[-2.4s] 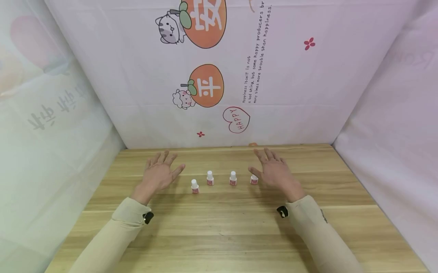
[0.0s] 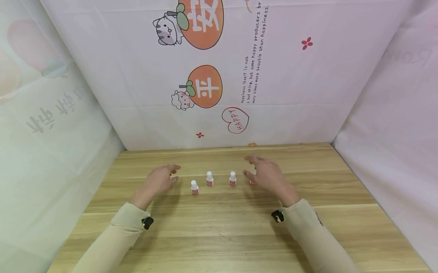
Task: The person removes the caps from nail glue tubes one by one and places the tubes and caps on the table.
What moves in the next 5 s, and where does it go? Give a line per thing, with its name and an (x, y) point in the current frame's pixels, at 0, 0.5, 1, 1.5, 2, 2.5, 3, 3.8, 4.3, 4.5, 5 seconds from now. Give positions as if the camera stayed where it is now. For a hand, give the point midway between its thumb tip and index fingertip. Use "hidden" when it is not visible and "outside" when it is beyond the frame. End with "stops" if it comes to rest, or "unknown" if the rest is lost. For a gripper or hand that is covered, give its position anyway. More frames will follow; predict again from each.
left hand: (183, 172) (184, 175) (185, 177) (185, 180) (188, 183) (189, 185) (190, 188) (192, 189) (194, 190) stops
right hand: (248, 165) (246, 167) (243, 170) (241, 171) (238, 173) (235, 175) (232, 176) (229, 179) (227, 180) (226, 181) (224, 183)

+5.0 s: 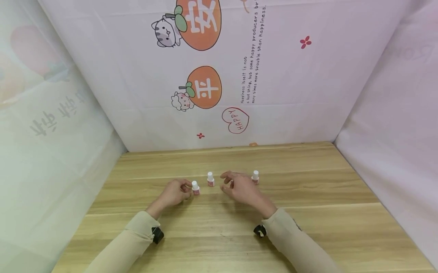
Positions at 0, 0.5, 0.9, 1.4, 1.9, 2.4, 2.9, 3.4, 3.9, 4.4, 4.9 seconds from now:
right hand: (225, 183) (222, 183) (220, 183) (218, 184) (214, 184) (212, 185) (209, 185) (206, 185) (203, 184) (200, 184) (199, 184)

